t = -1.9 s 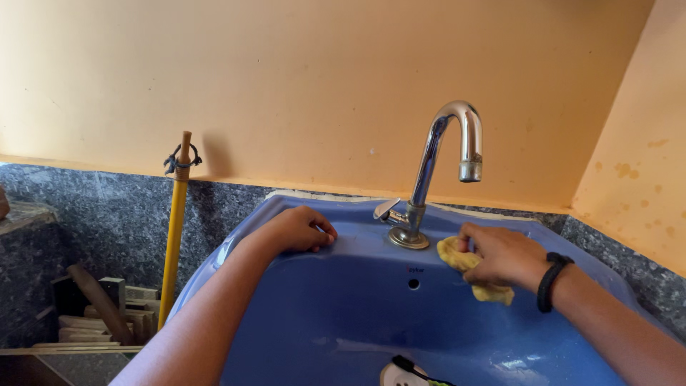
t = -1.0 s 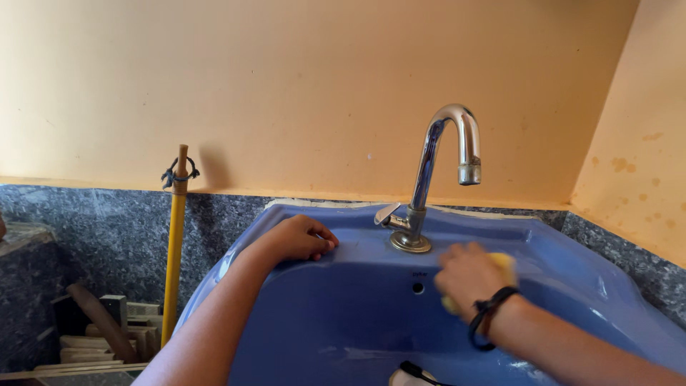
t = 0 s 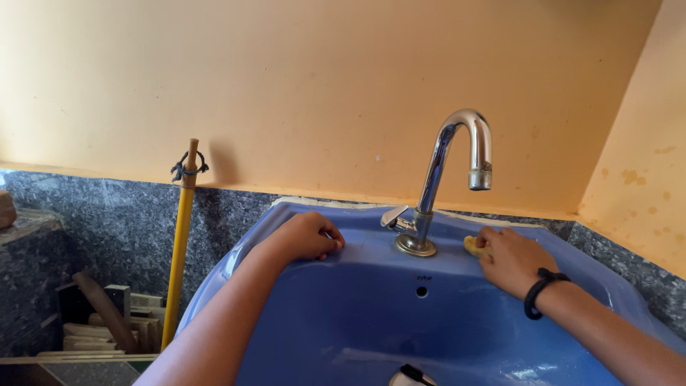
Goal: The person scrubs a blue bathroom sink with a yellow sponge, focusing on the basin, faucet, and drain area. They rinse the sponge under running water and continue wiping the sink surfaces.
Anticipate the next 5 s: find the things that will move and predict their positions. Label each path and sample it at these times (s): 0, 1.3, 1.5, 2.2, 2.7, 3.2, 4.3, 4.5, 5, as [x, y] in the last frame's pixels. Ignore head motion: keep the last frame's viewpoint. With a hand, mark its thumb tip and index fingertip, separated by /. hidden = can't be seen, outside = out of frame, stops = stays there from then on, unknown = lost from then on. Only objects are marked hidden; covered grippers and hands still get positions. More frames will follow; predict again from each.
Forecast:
yellow sponge: [476, 247] [385, 246] [313, 225] [303, 256] [313, 288] [346, 322] [416, 264] [412, 263] [510, 250]
left hand: [336, 247]/[339, 245] [369, 249]/[374, 243] [307, 226]/[304, 220] [302, 261]/[315, 246] [310, 279]/[313, 266] [355, 304]/[358, 301] [410, 262]/[409, 244] [409, 254]/[401, 246] [390, 244]/[388, 241]
right hand: [482, 254]/[481, 242] [460, 251]/[445, 220] [469, 243]/[456, 220] [462, 244]/[453, 226] [463, 251]/[450, 227] [462, 246]/[450, 224] [436, 256]/[437, 228] [414, 275]/[413, 234] [520, 259]/[510, 243]

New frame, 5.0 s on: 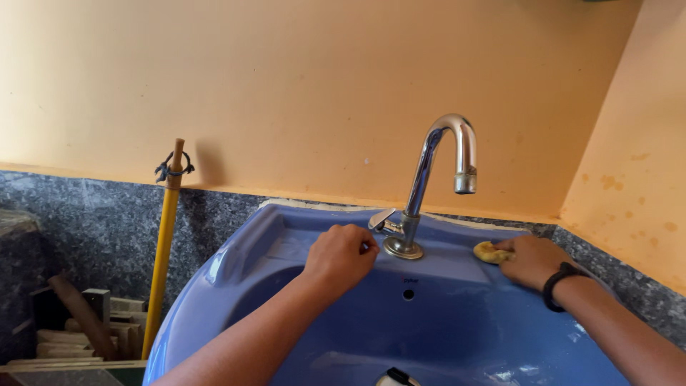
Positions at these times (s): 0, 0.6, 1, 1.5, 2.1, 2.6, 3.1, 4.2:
yellow sponge: [492, 253] [450, 246] [482, 253] [493, 249] [492, 297] [442, 330] [485, 304] [327, 303]
left hand: [375, 249]/[373, 246] [369, 255]/[367, 256] [365, 257]/[365, 256] [357, 253]/[359, 252] [345, 251]/[350, 252] [336, 242]/[340, 241] [334, 243]/[338, 242] [333, 217]/[338, 215]
right hand: [502, 262]/[493, 246] [453, 250]/[448, 245] [482, 254]/[490, 255] [492, 258]/[496, 251] [482, 286]/[479, 263] [459, 322]/[449, 312] [490, 296]/[487, 292] [357, 327]/[332, 302]

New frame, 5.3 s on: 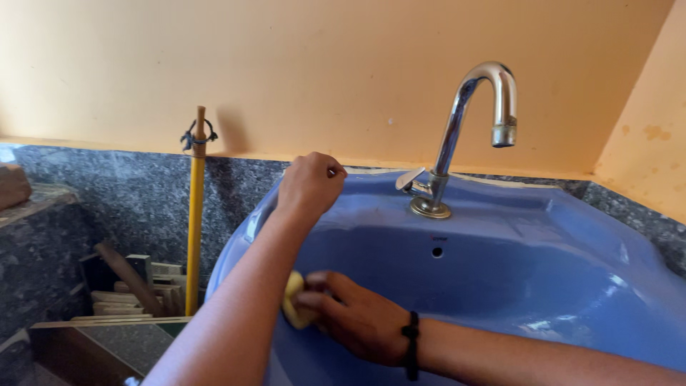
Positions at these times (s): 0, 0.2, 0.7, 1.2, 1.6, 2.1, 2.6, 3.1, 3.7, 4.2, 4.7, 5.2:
yellow sponge: [297, 300] [316, 267] [313, 286] [324, 289] [325, 307] [306, 330] [304, 351] outside outside [418, 302] [495, 218] [520, 214]
left hand: [339, 176]/[341, 174] [340, 178]/[343, 177] [333, 181]/[336, 180] [332, 189]/[338, 193] [337, 193]/[339, 197] [336, 193]/[337, 198] [335, 193]/[334, 200] [337, 193]/[332, 199] [329, 199]/[330, 200] [321, 204]/[326, 203] stops
right hand: [321, 323]/[297, 299] [334, 290]/[318, 251] [335, 305]/[311, 270] [327, 292]/[323, 260] [324, 311]/[318, 277] [314, 335]/[304, 291] [318, 362]/[296, 309] outside outside/[397, 377] [447, 320]/[419, 282] [515, 227]/[511, 217] [517, 219]/[509, 208]

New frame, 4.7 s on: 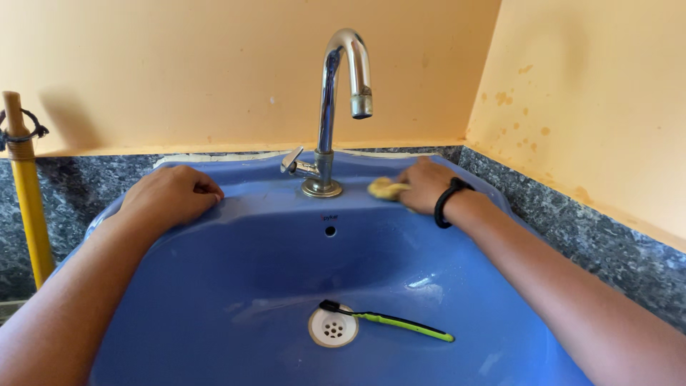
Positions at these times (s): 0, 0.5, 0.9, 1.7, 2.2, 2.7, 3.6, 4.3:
yellow sponge: [388, 190] [407, 183] [405, 185] [405, 186] [412, 189] [390, 190] [401, 199] [405, 181]
right hand: [404, 196]/[402, 188] [404, 188]/[400, 179] [406, 192]/[397, 181] [407, 194]/[393, 181] [411, 196]/[402, 185] [408, 202]/[384, 187] [401, 203]/[398, 194] [404, 197]/[397, 177]

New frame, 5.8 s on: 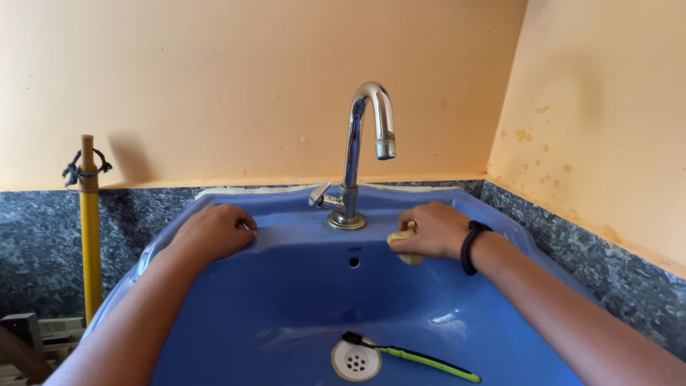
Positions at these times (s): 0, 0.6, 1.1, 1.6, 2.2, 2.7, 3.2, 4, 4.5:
yellow sponge: [405, 246] [450, 338] [401, 366] [373, 366] hidden hidden hidden hidden outside
green and black toothbrush: [412, 356] [412, 356] [373, 373] [320, 372] [357, 360] stops
left hand: [249, 235]/[249, 226] [249, 233]/[248, 224] [248, 233]/[248, 224] [250, 232]/[248, 225] [248, 233]/[248, 226] [247, 232]/[251, 228] [249, 232]/[251, 224] [257, 242]/[262, 227] [259, 240]/[265, 226]
right hand: [396, 247]/[409, 238] [439, 347]/[443, 337] [400, 377]/[390, 369] [383, 373]/[353, 348] outside unknown

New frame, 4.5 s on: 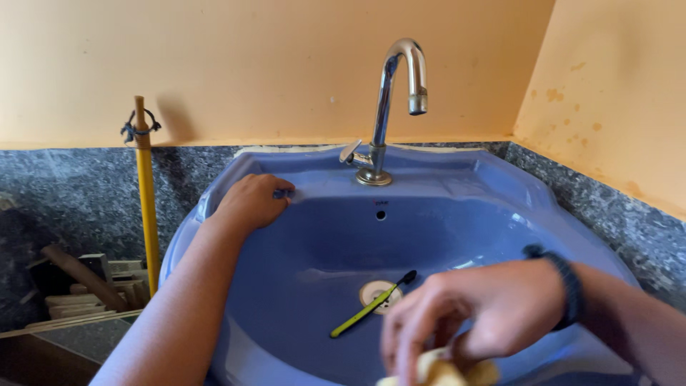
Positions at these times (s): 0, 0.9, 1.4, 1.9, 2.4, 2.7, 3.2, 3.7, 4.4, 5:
yellow sponge: [439, 371] outside outside outside [461, 381] [529, 361] [546, 361] [561, 342] [557, 385] outside
left hand: [284, 201]/[289, 189] [286, 200]/[291, 187] [290, 221]/[291, 185] stops
right hand: [458, 369]/outside outside outside outside outside [502, 385]/[493, 366] [510, 378]/[499, 362] [530, 359]/[517, 343] outside/[528, 360] outside

